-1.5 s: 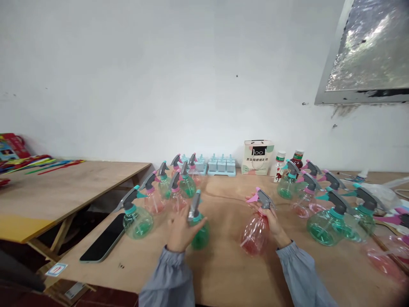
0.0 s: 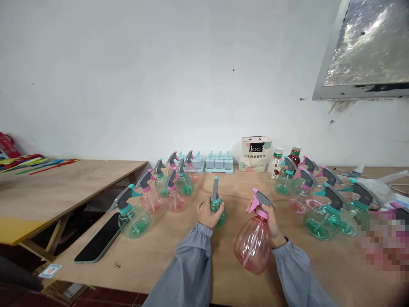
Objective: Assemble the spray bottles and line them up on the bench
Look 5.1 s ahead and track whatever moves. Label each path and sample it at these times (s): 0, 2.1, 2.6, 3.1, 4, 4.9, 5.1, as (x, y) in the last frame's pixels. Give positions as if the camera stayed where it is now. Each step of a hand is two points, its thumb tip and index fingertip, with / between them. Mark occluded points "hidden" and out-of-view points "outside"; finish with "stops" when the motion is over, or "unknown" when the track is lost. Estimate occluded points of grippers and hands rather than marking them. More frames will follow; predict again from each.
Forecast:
pink spray bottle: (254, 240) hidden hidden (366, 259) stops
green spray bottle: (217, 209) (218, 209) (218, 209) (226, 214) (237, 220) (246, 226) (246, 229)
pink spray bottle: (175, 195) (175, 195) (175, 195) (175, 195) (175, 195) (208, 200) (208, 200)

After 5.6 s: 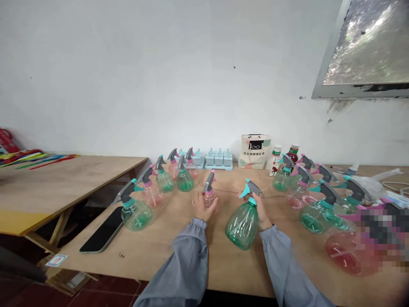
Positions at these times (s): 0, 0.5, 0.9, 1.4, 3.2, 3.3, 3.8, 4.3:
green spray bottle: (243, 222) (242, 215) (247, 209) (262, 190) (267, 177) stops
pink spray bottle: (208, 195) (209, 195) (209, 196) (208, 195) (245, 215) stops
green spray bottle: (185, 177) (185, 177) (185, 177) (185, 177) hidden (193, 184) (210, 199) (211, 199)
right hand: (252, 191)/(242, 193) (253, 190)/(246, 190) (256, 189)/(251, 188) (255, 190)/(267, 180) (248, 194)/(241, 190) (247, 193)/(240, 190) (250, 193)/(244, 192) (249, 192)/(245, 195)

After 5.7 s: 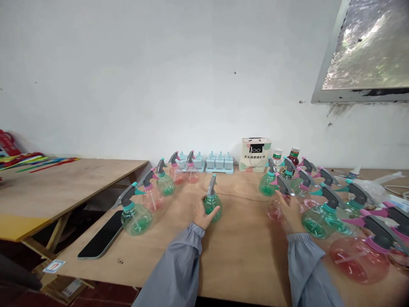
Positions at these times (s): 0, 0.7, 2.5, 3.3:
green spray bottle: (212, 203) (213, 204) (246, 227) (245, 224)
pink spray bottle: (192, 171) (192, 171) (203, 177) (211, 201)
left hand: (216, 206)/(206, 196) (217, 206)/(208, 196) (207, 184)/(208, 179) (217, 207)/(219, 199)
right hand: (277, 191)/(280, 189) (275, 192)/(288, 189) (249, 203)/(239, 196) (250, 195)/(243, 196)

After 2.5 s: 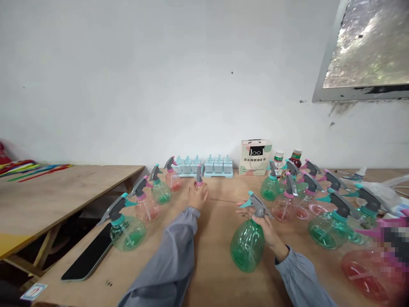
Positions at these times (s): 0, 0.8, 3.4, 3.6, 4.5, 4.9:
green spray bottle: (248, 240) (247, 237) (304, 228) stops
pink spray bottle: (199, 184) (209, 213) (209, 213) (209, 212) (234, 231) (237, 233)
green spray bottle: (127, 229) (127, 229) (127, 229) (127, 229) (127, 229) (147, 235)
left hand: (205, 191)/(206, 185) (217, 216)/(218, 207) (216, 217)/(217, 208) (217, 219)/(218, 208) (180, 216)/(156, 210) unknown
right hand: (251, 213)/(239, 204) (252, 204)/(244, 204) (304, 217)/(336, 212) (309, 229)/(339, 226) (231, 217)/(233, 200) (229, 216)/(233, 200)

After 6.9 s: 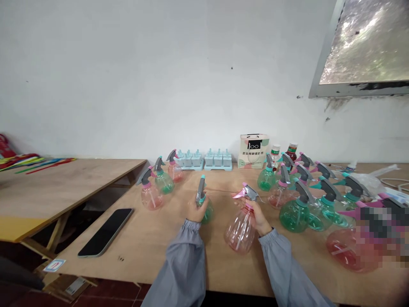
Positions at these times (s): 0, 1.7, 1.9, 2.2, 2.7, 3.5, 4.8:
pink spray bottle: (242, 226) (315, 240) stops
green spray bottle: (204, 206) (205, 206) (216, 209) (229, 210) (239, 213) (240, 225) (238, 219)
pink spray bottle: (151, 194) (151, 194) (151, 194) (151, 194) (150, 193) (202, 198) (204, 198)
left hand: (207, 196)/(206, 192) (211, 200)/(207, 192) (214, 202)/(213, 194) (230, 209)/(222, 193) (159, 190)/(129, 195) (208, 204)/(197, 194) (210, 205)/(199, 192)

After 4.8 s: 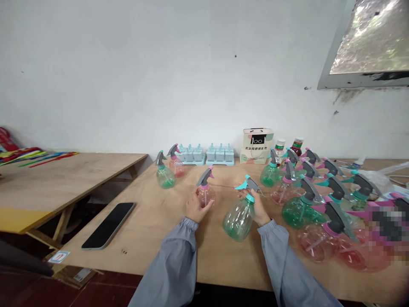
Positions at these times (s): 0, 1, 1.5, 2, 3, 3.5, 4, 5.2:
green spray bottle: (240, 215) (253, 177) (253, 172) stops
pink spray bottle: (205, 193) (205, 193) (206, 192) (208, 192) (236, 206) (245, 208) (243, 215) (233, 219)
green spray bottle: (165, 174) (165, 174) (165, 174) (165, 174) (166, 172) (203, 190) stops
left hand: (211, 200)/(200, 187) (212, 200)/(201, 187) (213, 201)/(203, 187) (215, 203)/(204, 187) (173, 172)/(162, 171) (209, 192)/(196, 183) stops
right hand: (249, 187)/(240, 191) (244, 181)/(258, 176) (245, 176)/(260, 174) (242, 188)/(249, 184) (232, 196)/(236, 184) (253, 187)/(243, 183) (255, 186)/(242, 193) (243, 191)/(236, 192)

